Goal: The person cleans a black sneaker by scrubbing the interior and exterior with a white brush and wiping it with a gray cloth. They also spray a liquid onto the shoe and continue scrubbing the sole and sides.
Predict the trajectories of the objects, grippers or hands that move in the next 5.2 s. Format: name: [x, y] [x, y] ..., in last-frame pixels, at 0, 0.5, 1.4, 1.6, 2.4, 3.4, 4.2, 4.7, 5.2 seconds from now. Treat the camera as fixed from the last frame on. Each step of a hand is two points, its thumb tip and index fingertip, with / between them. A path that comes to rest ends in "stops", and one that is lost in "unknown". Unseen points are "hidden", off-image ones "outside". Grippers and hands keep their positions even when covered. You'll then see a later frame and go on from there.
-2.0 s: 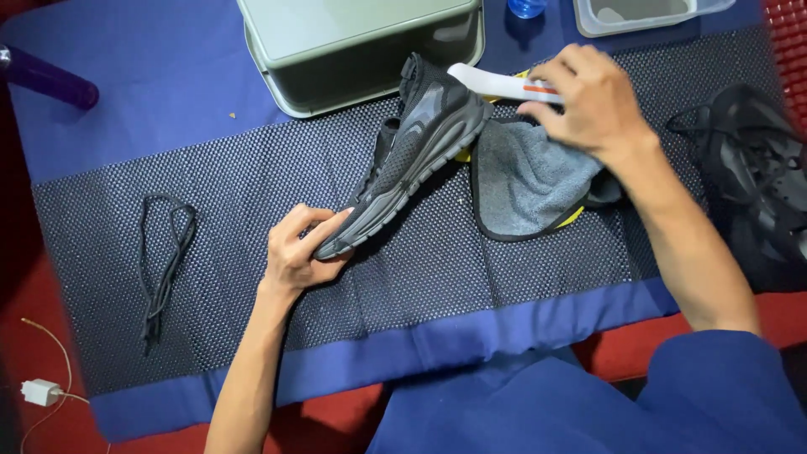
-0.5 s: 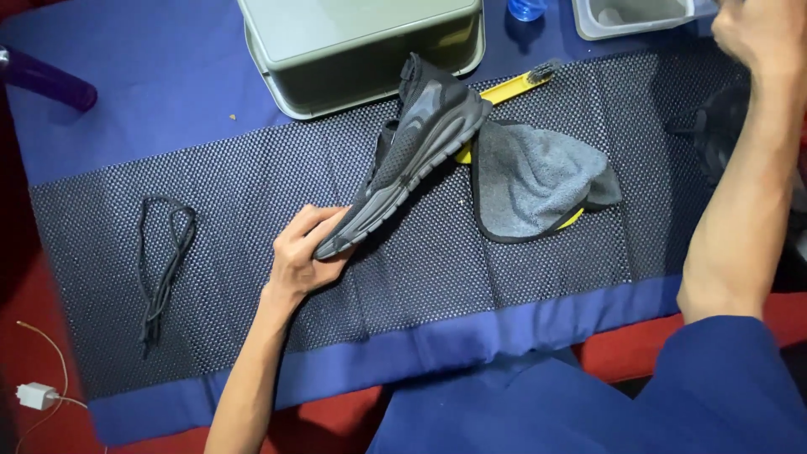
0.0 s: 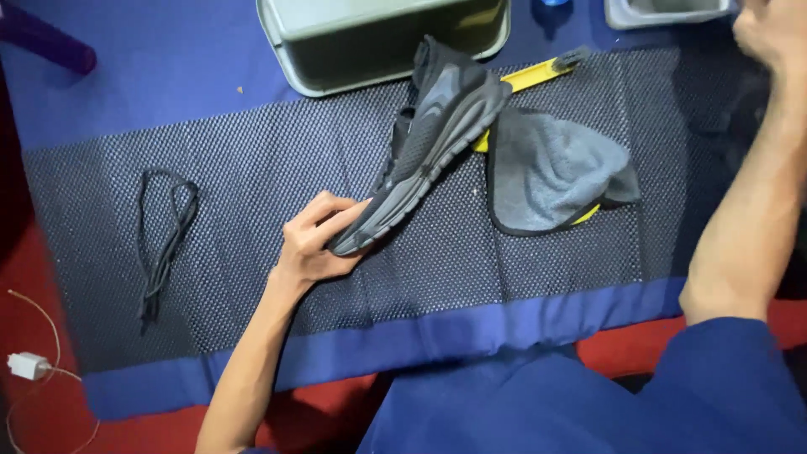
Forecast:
white long-handled brush: hidden [688, 10] [552, 77] [531, 107] [550, 86] [605, 48] [609, 38] [596, 47] [589, 60]
left hand: [374, 229]/[374, 207] [374, 234]/[369, 204] [376, 234]/[379, 205] [381, 239]/[381, 210] [373, 240]/[384, 214] [375, 243]/[385, 213] [375, 238]/[383, 210] [375, 240]/[385, 214] [379, 247]/[388, 214]

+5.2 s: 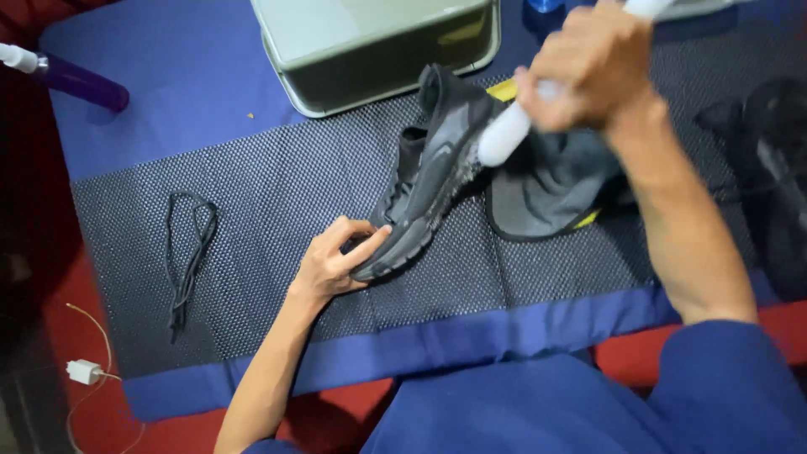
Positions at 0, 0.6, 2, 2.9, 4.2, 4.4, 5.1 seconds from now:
white long-handled brush: [577, 69] [600, 39] [590, 62] [587, 56] [558, 100] [583, 80] [598, 63]
right hand: [518, 69]/[545, 80] [544, 36]/[571, 53] [533, 53]/[558, 70] [530, 51]/[549, 65] [493, 107]/[524, 114] [528, 69]/[542, 83] [543, 56]/[571, 65]

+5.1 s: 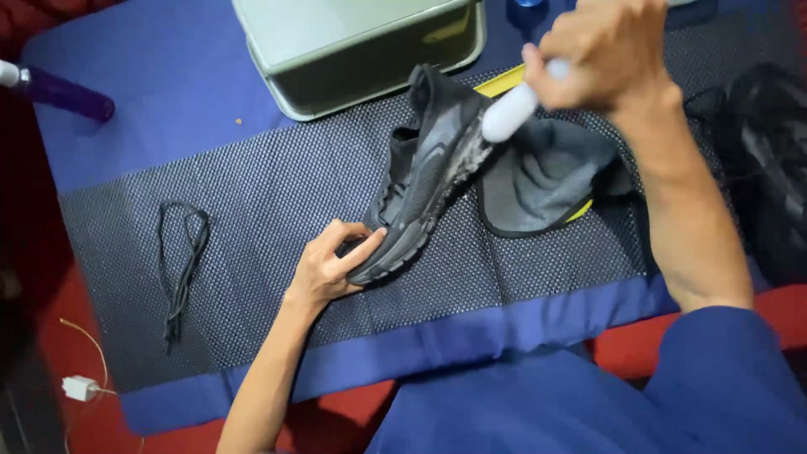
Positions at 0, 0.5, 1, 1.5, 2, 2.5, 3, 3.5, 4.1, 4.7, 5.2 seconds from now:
white long-handled brush: [583, 53] [578, 54] [570, 66] [557, 85] [564, 71] [548, 77] [503, 122] [516, 108] [497, 134] [489, 140] [479, 167]
right hand: [528, 48]/[556, 57] [518, 57]/[544, 58] [510, 64]/[535, 76] [486, 92]/[525, 104] [502, 69]/[526, 79] [490, 75]/[513, 86] [439, 131]/[474, 139] [455, 109]/[484, 120] [441, 138]/[475, 151] [427, 150]/[469, 159] [410, 179]/[456, 183]

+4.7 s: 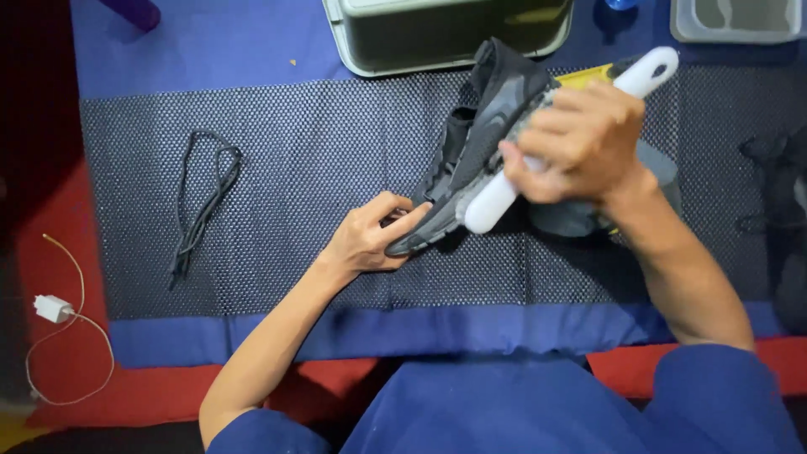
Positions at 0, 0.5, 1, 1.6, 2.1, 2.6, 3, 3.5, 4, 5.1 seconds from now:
white long-handled brush: [569, 140] [557, 164] [582, 137] [585, 136] [533, 169] [504, 171] [508, 169] [473, 185] [465, 192] [464, 199]
left hand: [421, 233]/[428, 205] [417, 232]/[429, 207] [418, 235]/[425, 203] [417, 232]/[427, 211] [414, 231]/[428, 209] [415, 237]/[421, 199] [398, 248]/[425, 193] [408, 240]/[412, 211] [414, 241]/[420, 209] [411, 240]/[418, 217]
right hand: [501, 137]/[540, 155] [480, 162]/[526, 176] [514, 125]/[548, 150] [513, 125]/[549, 149] [449, 172]/[496, 187] [413, 182]/[454, 190] [415, 174]/[451, 191] [390, 190]/[423, 202] [389, 196]/[416, 207] [394, 199]/[419, 213]

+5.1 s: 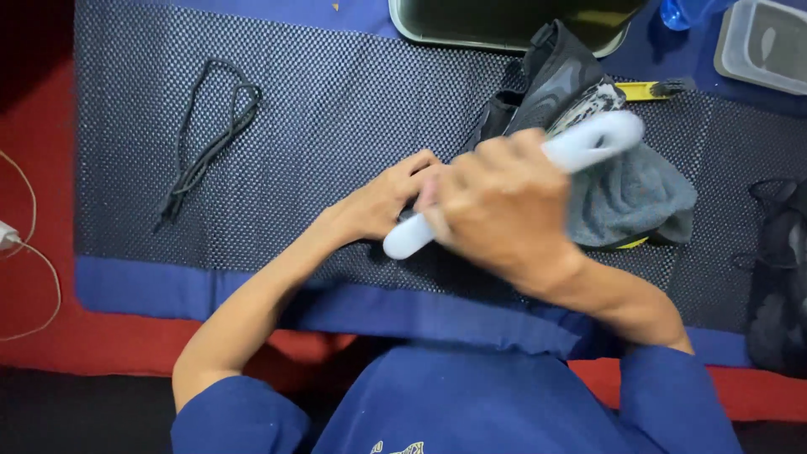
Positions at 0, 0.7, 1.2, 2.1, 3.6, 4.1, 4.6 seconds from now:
black sneaker with gray sole: [514, 122] [509, 132] [511, 133] [510, 135] [513, 135] [510, 138] [510, 142]
white long-handled brush: [512, 185] [600, 149] [628, 135] [629, 117] [711, 79] [728, 63] [706, 72]
left hand: [434, 220]/[446, 198] [435, 221]/[464, 177] stops
right hand: [438, 173]/[459, 192] [530, 129]/[550, 149] [560, 112]/[580, 139] [564, 95]/[587, 119] [649, 52]/[657, 72] [680, 35]/[695, 52] [647, 50]/[656, 71]

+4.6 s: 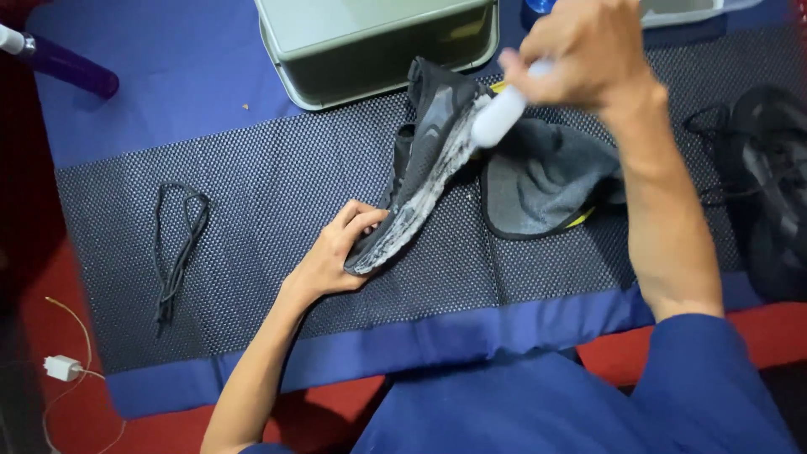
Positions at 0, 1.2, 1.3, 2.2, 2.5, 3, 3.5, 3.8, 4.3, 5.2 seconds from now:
white long-handled brush: [567, 48] [587, 29] [577, 45] [573, 48] [572, 45] [562, 64] [577, 50] [579, 46] [581, 51] [603, 50]
right hand: [505, 50]/[527, 61] [532, 15]/[542, 29] [513, 43]/[529, 56] [511, 43]/[529, 46] [508, 39]/[523, 46] [497, 59]/[518, 75] [508, 49]/[526, 56] [520, 45]/[533, 46] [519, 44]/[529, 47] [551, 37]/[560, 51]

